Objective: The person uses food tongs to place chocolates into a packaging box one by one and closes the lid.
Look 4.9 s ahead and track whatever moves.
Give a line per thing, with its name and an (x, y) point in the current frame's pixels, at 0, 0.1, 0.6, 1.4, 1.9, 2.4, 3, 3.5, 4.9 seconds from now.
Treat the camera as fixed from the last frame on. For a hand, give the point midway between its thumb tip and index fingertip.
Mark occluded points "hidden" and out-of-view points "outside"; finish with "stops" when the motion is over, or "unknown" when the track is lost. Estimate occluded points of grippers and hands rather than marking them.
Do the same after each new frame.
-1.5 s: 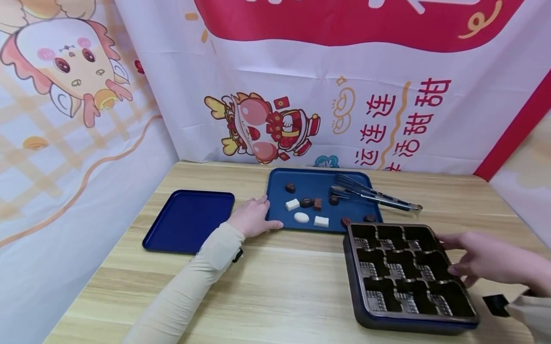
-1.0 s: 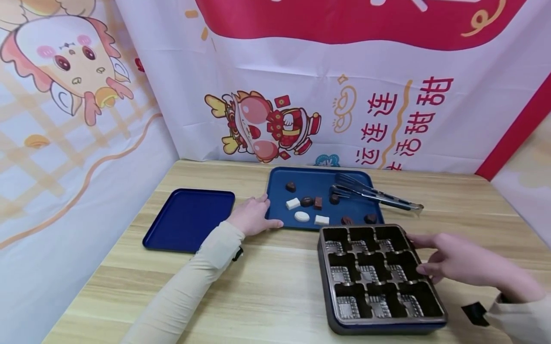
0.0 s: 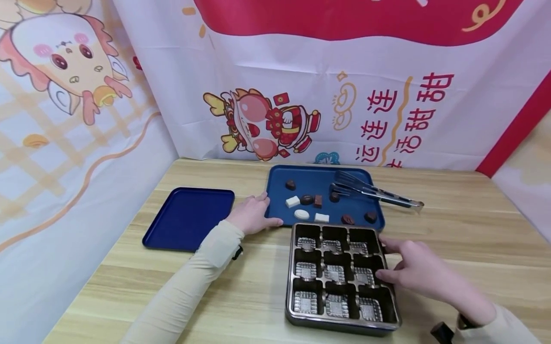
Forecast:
nine-compartment chocolate box: (340, 275) (337, 275) (330, 274) (327, 277) (323, 277) stops
left hand: (272, 209) (272, 208) (271, 208) (290, 220) (282, 225) (282, 226) (283, 227) (285, 231) (281, 227)
right hand: (372, 254) (370, 254) (361, 253) (357, 254) (351, 253) (349, 254) (381, 206) (391, 202) (386, 196)

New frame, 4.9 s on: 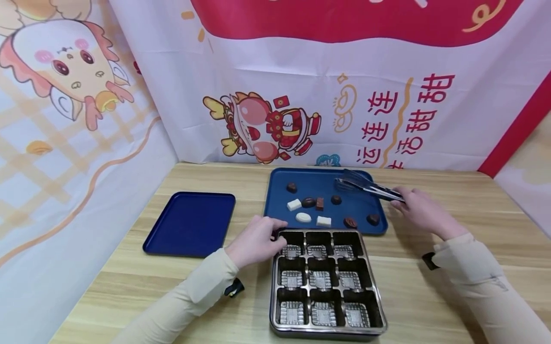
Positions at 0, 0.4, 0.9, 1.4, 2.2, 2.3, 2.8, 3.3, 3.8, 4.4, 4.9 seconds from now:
metal food tongs: (377, 190) (385, 177) (400, 198) (394, 217) (390, 224) (389, 222) (385, 220) (386, 223) (384, 218) (382, 211) (377, 209)
ridged oval brown chocolate: (350, 223) (350, 223) (350, 223) (350, 223) (350, 223) (350, 223) (350, 223) (350, 222) (347, 217) (343, 211) (333, 207)
right hand: (388, 198) (399, 192) (416, 209) (402, 223) (401, 234) (401, 233) (395, 232) (399, 234) (396, 228) (396, 222) (391, 222)

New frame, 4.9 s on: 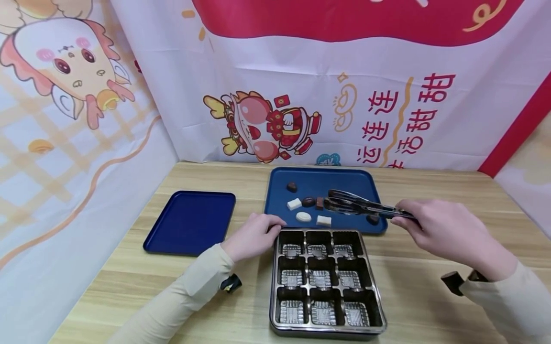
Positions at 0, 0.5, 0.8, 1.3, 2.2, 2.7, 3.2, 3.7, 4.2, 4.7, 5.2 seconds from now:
metal food tongs: (376, 208) (350, 230) (335, 233) (327, 234) (329, 230) (371, 207) (397, 206) (421, 207) (417, 216) (413, 217) (411, 220)
ridged oval brown chocolate: (332, 206) (317, 221) (308, 231) (292, 247) (293, 253) stops
right hand: (390, 221) (367, 237) (354, 242) (346, 239) (349, 237) (386, 220) (410, 219) (433, 221) (430, 227) (422, 228) (422, 231)

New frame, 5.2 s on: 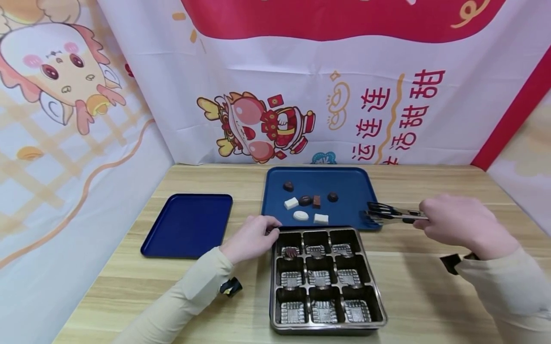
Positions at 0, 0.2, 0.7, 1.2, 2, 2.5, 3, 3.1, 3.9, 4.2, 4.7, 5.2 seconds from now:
metal food tongs: (405, 215) (400, 214) (395, 212) (392, 210) (390, 204) (384, 203) (379, 218) (377, 223) (358, 236) (352, 236) (351, 236) (364, 208)
dark molded chocolate: (368, 216) (365, 215) (361, 214) (358, 211) (353, 203) (340, 203) (332, 220) (330, 226) (316, 245) (314, 247) stops
right hand: (416, 226) (410, 225) (406, 224) (403, 221) (404, 215) (402, 216) (396, 230) (394, 233) (374, 245) (369, 245) (367, 239) (381, 219)

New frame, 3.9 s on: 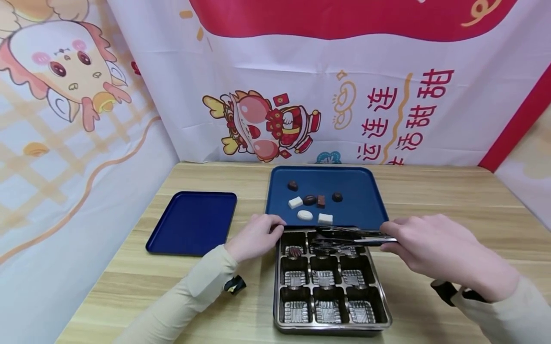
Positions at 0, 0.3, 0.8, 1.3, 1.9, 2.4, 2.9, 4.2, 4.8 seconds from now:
metal food tongs: (364, 237) (359, 237) (357, 237) (371, 209) (371, 187) (368, 189) (367, 198) (371, 194) (374, 193)
right hand: (381, 246) (375, 246) (373, 240) (388, 220) (382, 196) (380, 200) (378, 209) (381, 205) (384, 203)

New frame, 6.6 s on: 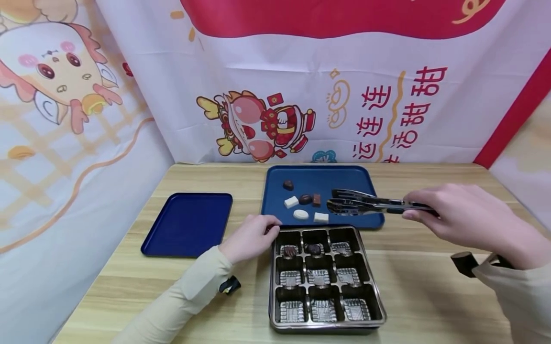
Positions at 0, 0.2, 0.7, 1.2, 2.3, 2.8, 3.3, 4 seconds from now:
metal food tongs: (385, 205) (391, 215) (388, 231) (386, 234) (392, 229) (381, 228) (375, 208) (351, 194)
round dark chocolate: (337, 208) (341, 219) (340, 239) (340, 243) (344, 239) (338, 245) stops
right hand: (400, 215) (406, 223) (408, 239) (406, 243) (410, 240) (398, 238) (389, 216) (362, 208)

